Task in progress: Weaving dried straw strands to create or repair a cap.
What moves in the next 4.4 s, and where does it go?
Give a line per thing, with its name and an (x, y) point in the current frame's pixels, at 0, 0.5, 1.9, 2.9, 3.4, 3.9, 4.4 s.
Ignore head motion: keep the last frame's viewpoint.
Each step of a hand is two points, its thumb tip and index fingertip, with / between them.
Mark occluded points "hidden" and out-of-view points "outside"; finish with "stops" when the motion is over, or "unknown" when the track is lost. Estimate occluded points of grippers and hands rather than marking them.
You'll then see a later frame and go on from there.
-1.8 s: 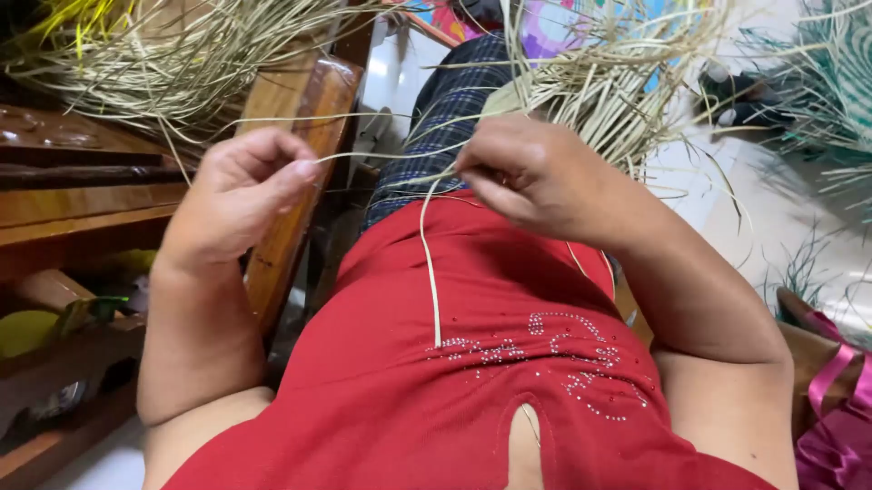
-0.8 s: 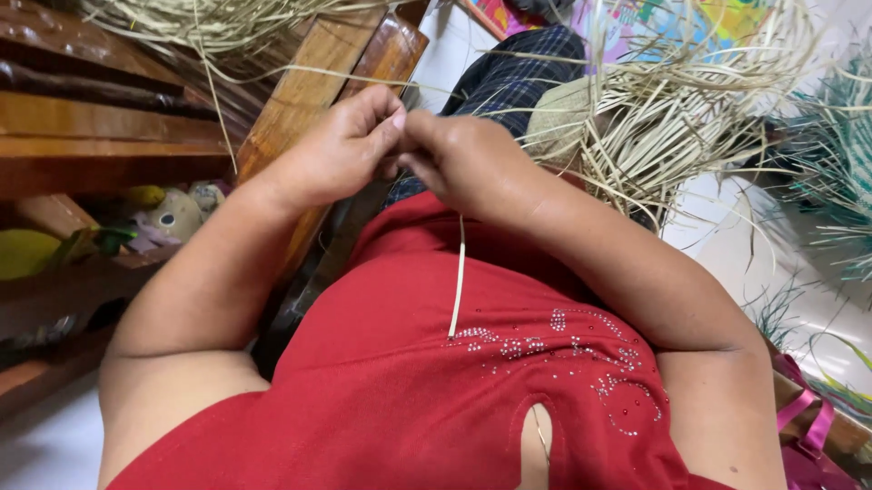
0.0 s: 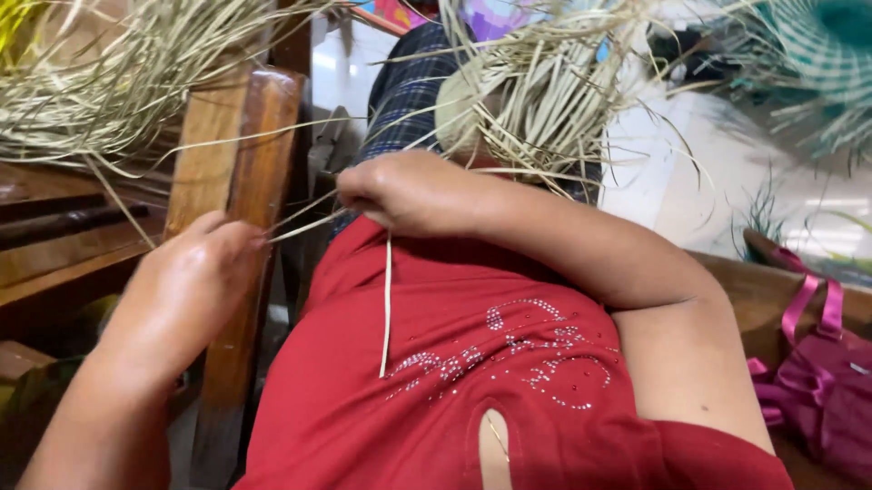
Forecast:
partly woven straw cap: (520, 103) (539, 108) (553, 102) (532, 102) (540, 95) stops
left hand: (258, 256)/(256, 250) (181, 284)/(209, 275) (466, 106)/(462, 113) (468, 104)/(465, 119) (465, 111)/(470, 117) (469, 113)/(471, 120) (475, 108)/(465, 121)
right hand: (363, 210)/(361, 210) (499, 96)/(497, 96) (485, 101)/(487, 102) (758, 7)/outside (489, 125)/(486, 116) (486, 128)/(487, 111) (489, 142)/(486, 124)

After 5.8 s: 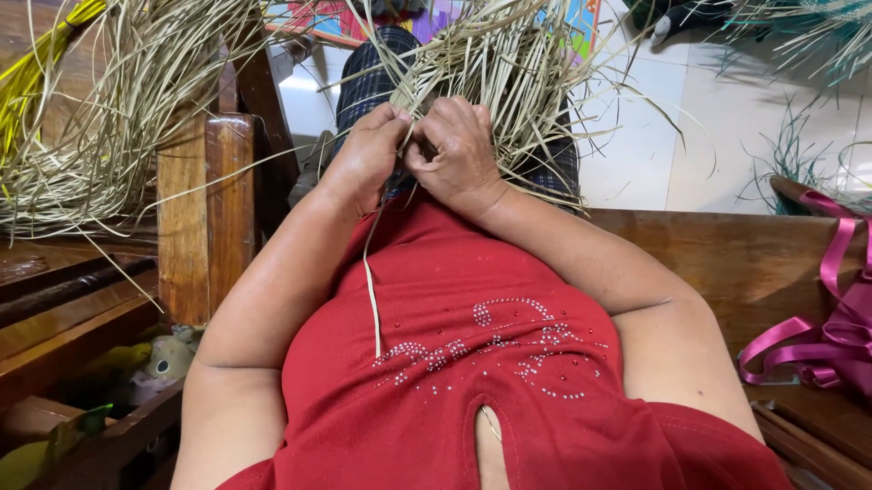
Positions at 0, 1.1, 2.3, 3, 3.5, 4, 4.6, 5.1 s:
partly woven straw cap: (484, 93) (475, 92) (473, 83) (461, 85) (460, 94) (470, 92) (467, 89) (466, 86)
left hand: (405, 118)/(413, 125) (404, 120)/(395, 131) (403, 124)/(387, 133) (402, 113)/(397, 127) (393, 113)/(387, 128) (404, 114)/(396, 128) (398, 115)/(390, 128) (401, 119)/(397, 132)
right hand: (411, 146)/(420, 138) (476, 112)/(478, 124) (415, 103)/(426, 108) (414, 100)/(414, 107) (485, 53)/(487, 55) outside (421, 107)/(426, 99) (409, 119)/(416, 112)

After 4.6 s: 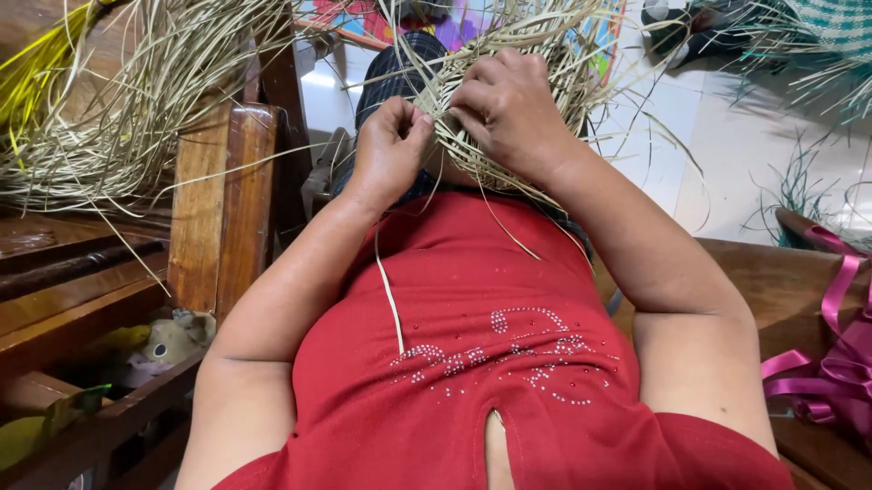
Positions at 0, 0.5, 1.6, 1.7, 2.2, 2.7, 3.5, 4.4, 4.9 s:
partly woven straw cap: (499, 98) (499, 96) (493, 86) (493, 86) (500, 115) (511, 98) (516, 93) stops
right hand: (451, 113)/(457, 105) (440, 123)/(448, 117) (459, 132)/(458, 141) (468, 133)/(459, 144) (411, 86)/(385, 57) (446, 106)/(433, 110) (461, 147)/(466, 152) (450, 138)/(468, 136) (449, 117)/(430, 120)

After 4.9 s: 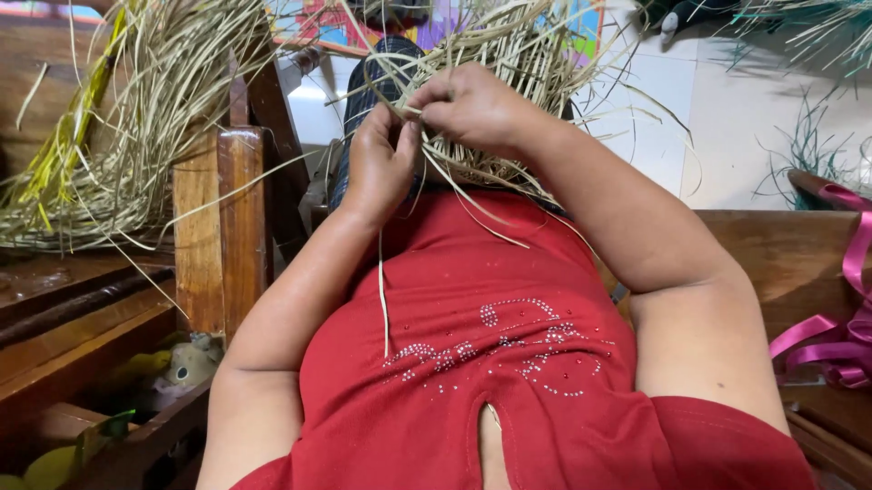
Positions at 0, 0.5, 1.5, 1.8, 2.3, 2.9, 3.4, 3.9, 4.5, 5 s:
partly woven straw cap: (488, 90) (489, 95) (483, 97) (484, 93) (476, 95) (483, 89) (480, 83) (477, 84) stops
right hand: (421, 117)/(404, 122) (424, 105)/(431, 103) unknown

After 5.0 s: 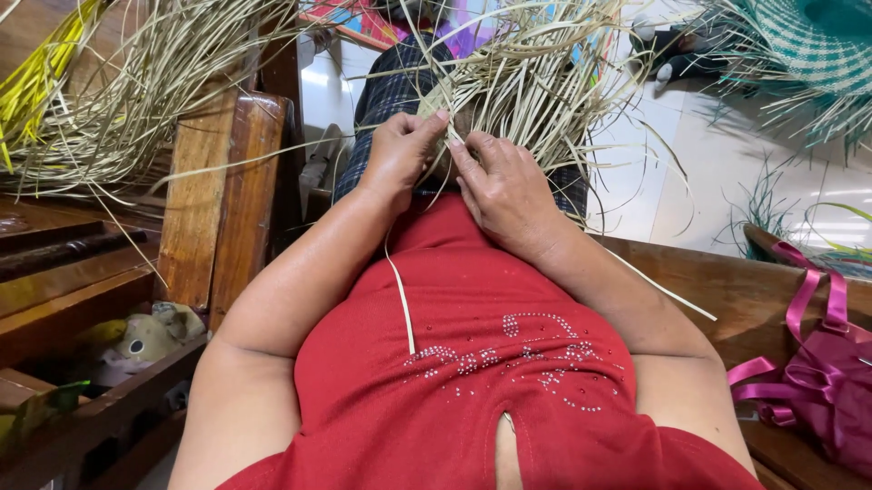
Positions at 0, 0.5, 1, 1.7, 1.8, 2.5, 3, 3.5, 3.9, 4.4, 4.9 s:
partly woven straw cap: (510, 93) (515, 92) (521, 90) (526, 97) (525, 98) (521, 113) (514, 119) (513, 117) (520, 98) (513, 104) (506, 103)
left hand: (446, 114)/(430, 126) (455, 114)/(445, 111) (451, 117)/(445, 109) (454, 117)/(452, 118) (456, 117)/(452, 117) (447, 111)/(438, 130) (446, 117)/(429, 134) (444, 126)/(435, 137) (442, 123)/(439, 132) (438, 130)/(438, 134) (439, 126)/(433, 139)
right hand: (458, 175)/(453, 142) (459, 177)/(455, 144) (457, 122)/(453, 110) (454, 118)/(449, 115) (454, 121)/(450, 117) (396, 187)/(393, 188) (338, 282)/(337, 277) (332, 277)/(288, 259) (469, 161)/(461, 143) (504, 143)/(491, 128) (467, 151)/(458, 134)

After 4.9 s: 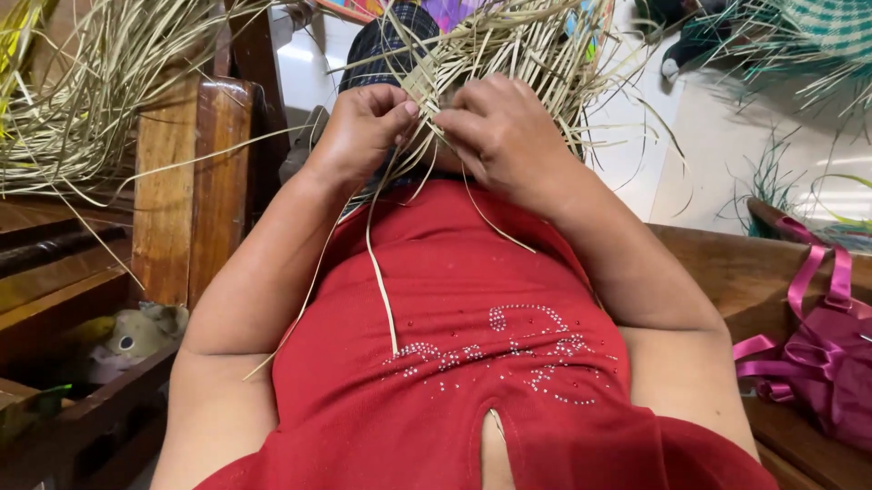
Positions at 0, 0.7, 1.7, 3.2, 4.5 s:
partly woven straw cap: (490, 76) (480, 80) (478, 88) (485, 81) (483, 108)
left hand: (419, 104)/(413, 118) (420, 106)/(411, 120) (419, 113)/(428, 110) (425, 101)/(426, 108) (428, 99)/(424, 102)
right hand: (449, 131)/(437, 112) (445, 125)/(445, 113) (435, 102)/(437, 88) (458, 120)/(449, 119) (430, 76)/(420, 83)

